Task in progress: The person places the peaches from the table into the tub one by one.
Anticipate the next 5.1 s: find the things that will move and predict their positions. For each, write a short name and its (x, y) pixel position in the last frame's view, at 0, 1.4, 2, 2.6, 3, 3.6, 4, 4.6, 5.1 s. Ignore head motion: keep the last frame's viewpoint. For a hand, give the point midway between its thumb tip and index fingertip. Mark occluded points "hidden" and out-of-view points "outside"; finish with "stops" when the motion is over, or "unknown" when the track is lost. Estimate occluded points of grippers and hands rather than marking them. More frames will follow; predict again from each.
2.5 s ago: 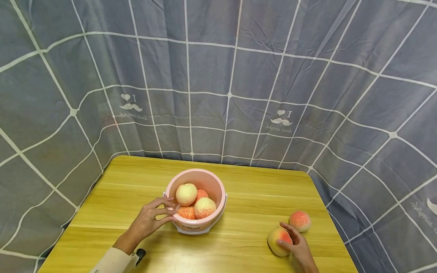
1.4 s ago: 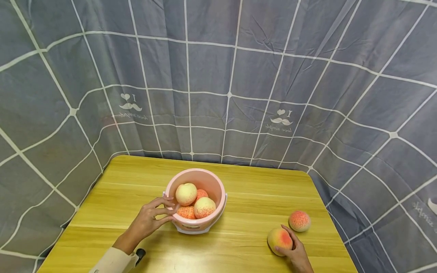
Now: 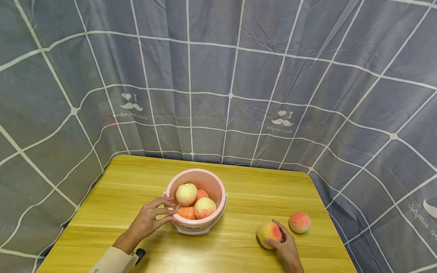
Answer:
large yellow and red peach: (269, 235) (250, 209) (246, 199) (238, 193) (233, 192) (219, 190) (210, 190) (202, 190) (197, 191)
right hand: (266, 229) (248, 205) (245, 194) (236, 190) (231, 188) (216, 185) (207, 185) (197, 186) (191, 187)

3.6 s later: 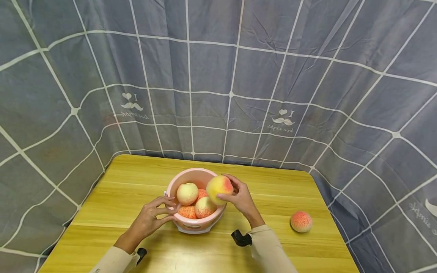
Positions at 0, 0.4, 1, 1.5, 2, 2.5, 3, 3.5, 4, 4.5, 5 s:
large yellow and red peach: (220, 190) (211, 190) (202, 190) (197, 191) (190, 206) stops
right hand: (217, 185) (208, 184) (197, 185) (192, 187) (191, 189) (203, 182) (215, 178) (232, 179) (243, 180) (253, 186) (263, 190)

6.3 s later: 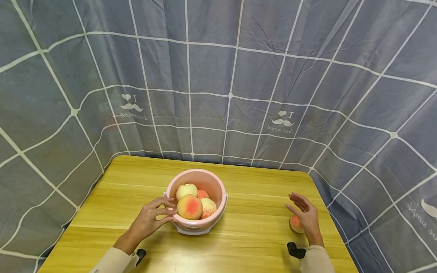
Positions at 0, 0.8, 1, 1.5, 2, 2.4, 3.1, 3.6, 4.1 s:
small speckled red peach: (298, 222) (298, 222) (298, 222) (300, 223) (300, 223) (300, 223) (291, 222) (277, 216) (267, 207)
right hand: (288, 200) (295, 208) (296, 210) (299, 218) (299, 219) (298, 220) (290, 218) (276, 212) (265, 204)

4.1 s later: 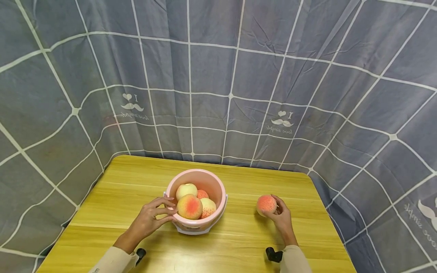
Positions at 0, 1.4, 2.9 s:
small speckled red peach: (267, 206) (245, 190) (213, 178)
right hand: (265, 203) (244, 187) (210, 177)

